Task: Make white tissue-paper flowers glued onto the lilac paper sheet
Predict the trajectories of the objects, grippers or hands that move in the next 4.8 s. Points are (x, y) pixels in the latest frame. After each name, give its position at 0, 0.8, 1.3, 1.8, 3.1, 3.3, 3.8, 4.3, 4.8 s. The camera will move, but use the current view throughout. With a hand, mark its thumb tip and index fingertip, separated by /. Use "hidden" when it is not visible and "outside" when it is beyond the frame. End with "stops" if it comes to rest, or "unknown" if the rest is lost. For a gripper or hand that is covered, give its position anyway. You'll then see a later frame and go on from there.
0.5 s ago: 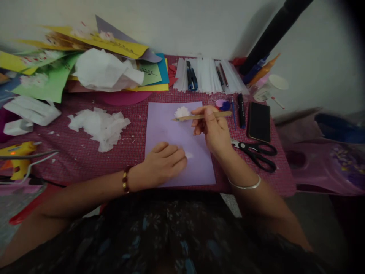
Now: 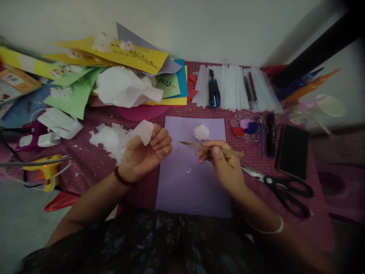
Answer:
flat wooden craft tool: (211, 148) (211, 147) (213, 164) hidden (210, 175) (218, 187) (216, 193) (209, 201) (209, 194)
small white tissue piece: (144, 132) (198, 151) (187, 168) (194, 182) (199, 183) (199, 184) (198, 190) (186, 189) (184, 188)
left hand: (147, 134)/(148, 138) (137, 133)/(164, 141) (140, 145)/(172, 152) (155, 159)/(181, 162) (203, 221)/(195, 199) (164, 195)/(154, 189) (199, 197)/(197, 190) (188, 188)/(186, 190) (183, 189)/(185, 191)
right hand: (213, 147)/(204, 147) (192, 151)/(201, 156) (187, 169)/(187, 167) (183, 182)/(187, 183) (188, 176)/(194, 178) (200, 177)/(199, 175) (200, 192)/(197, 175) (188, 202)/(196, 192) (184, 197)/(191, 192)

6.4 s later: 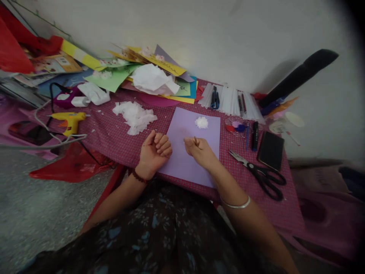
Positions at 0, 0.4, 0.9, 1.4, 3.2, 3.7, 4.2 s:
flat wooden craft tool: (196, 142) hidden hidden hidden (208, 135) (203, 138) (206, 137)
left hand: (158, 128)/(155, 145) (179, 144)/(175, 147) (184, 148)/(174, 155) (161, 128)/(157, 150) (108, 103)/(108, 106) (114, 107)/(117, 107) (114, 90)/(110, 91)
right hand: (183, 138)/(192, 151) (177, 147)/(184, 152) (174, 151)/(191, 152) (176, 151)/(184, 147) (198, 131)/(197, 146) (191, 134)/(193, 148) (201, 129)/(192, 142)

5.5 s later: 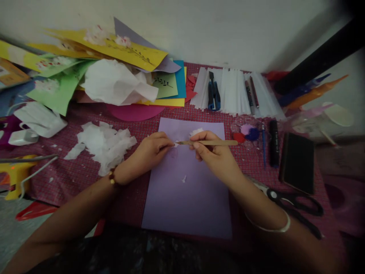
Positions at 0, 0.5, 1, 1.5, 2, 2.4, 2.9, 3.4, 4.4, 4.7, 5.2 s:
flat wooden craft tool: (208, 143) (212, 130) (194, 119) (187, 122) (185, 125) (191, 120) (184, 131) (207, 116) (200, 157) (187, 172) (204, 173)
small white tissue piece: hidden hidden hidden hidden hidden hidden hidden hidden hidden (154, 179) (185, 176)
small white tissue piece: hidden hidden hidden hidden hidden hidden hidden hidden hidden (150, 176) (166, 193)
left hand: (170, 146)/(174, 149) (171, 146)/(173, 149) (170, 145)/(174, 149) (172, 145)/(174, 149) (161, 143)/(171, 142) (160, 141)/(170, 138) (162, 142)/(170, 139) (99, 118)/(103, 113) (69, 156)/(67, 143) (151, 185)/(155, 164) (169, 194)/(165, 187)
right hand: (193, 143)/(193, 142) (197, 131)/(190, 134) (184, 123)/(186, 124) (179, 128)/(179, 129) (178, 130)/(179, 130) (181, 124)/(185, 124) (178, 139)/(175, 136) (199, 116)/(200, 116) (193, 159)/(194, 157) (179, 170)/(177, 166) (187, 175)/(195, 173)

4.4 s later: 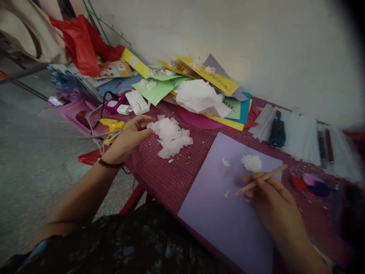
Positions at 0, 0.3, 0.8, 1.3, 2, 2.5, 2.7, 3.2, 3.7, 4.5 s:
flat wooden craft tool: (261, 180) (248, 186) (266, 195) (287, 184) (272, 174) (264, 172) (264, 171) (274, 169) (293, 176) (266, 172)
small white tissue piece: hidden (214, 173) (235, 185) (228, 155) (222, 148) (221, 148) (225, 151) (224, 155) (225, 162) (228, 163)
small white tissue piece: hidden (211, 172) (210, 196) (207, 194) stops
left hand: (155, 131)/(156, 122) (220, 179)/(222, 165) (218, 197)/(214, 189) (236, 160)/(228, 160) (226, 150)/(223, 151) (224, 149)/(221, 150) (228, 153)/(224, 154) (229, 156)/(224, 158) (230, 160)/(226, 163) (230, 153)/(229, 150)
right hand: (254, 178)/(252, 178) (244, 180)/(235, 176) (248, 189)/(253, 191) (277, 177)/(260, 182) (260, 166)/(251, 169) (252, 165)/(244, 165) (253, 164)/(245, 164) (268, 162)/(256, 162) (287, 169)/(271, 166) (257, 167)/(249, 166)

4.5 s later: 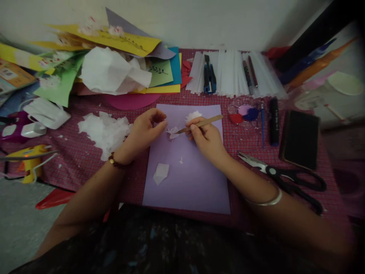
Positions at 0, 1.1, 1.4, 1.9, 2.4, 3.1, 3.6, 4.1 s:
flat wooden craft tool: (200, 125) (204, 124) (205, 126) (203, 128) (200, 126) (207, 123) (191, 132) (191, 133)
small white tissue piece: (161, 173) (161, 173) (161, 173) (161, 173) (161, 173) (161, 174) (150, 126) (159, 134)
left hand: (167, 123)/(167, 120) (159, 132)/(170, 123) (166, 135)/(179, 137) (170, 130)/(172, 132) (157, 126)/(163, 126) (164, 168)/(161, 172) (146, 122)/(143, 127) (158, 133)/(155, 134)
right hand: (190, 125)/(186, 127) (195, 120)/(192, 125) (196, 124)/(193, 129) (193, 127)/(190, 131) (191, 124)/(188, 126) (200, 118)/(196, 124) (185, 133)/(180, 133) (185, 133)/(177, 133)

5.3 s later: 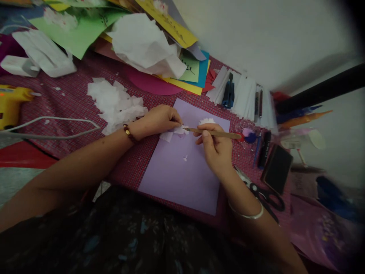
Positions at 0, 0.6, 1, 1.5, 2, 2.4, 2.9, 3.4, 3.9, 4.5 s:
flat wooden craft tool: (212, 132) (198, 122) (184, 107) (180, 105) (189, 107) (191, 104) (198, 97) (222, 130) (216, 127) (228, 127)
small white tissue piece: (167, 136) (167, 136) (173, 134) (174, 134) (171, 124) (169, 125) (167, 132) (170, 132) (172, 120) (179, 130)
left hand: (177, 125)/(181, 126) (179, 125)/(183, 125) (166, 132)/(171, 131) (167, 128)/(169, 127) (163, 125)/(163, 125) (163, 121)/(165, 117) (162, 135)/(165, 133) (164, 132)/(163, 136) (172, 120)/(172, 117) (184, 129)/(181, 130)
right hand: (204, 131)/(196, 129) (189, 122)/(185, 125) (178, 111)/(179, 119) (177, 107)/(178, 115) (186, 113)/(183, 116) (187, 110)/(183, 114) (189, 103)/(188, 108) (211, 127)/(209, 130) (209, 123)/(206, 125) (225, 119)/(218, 122)

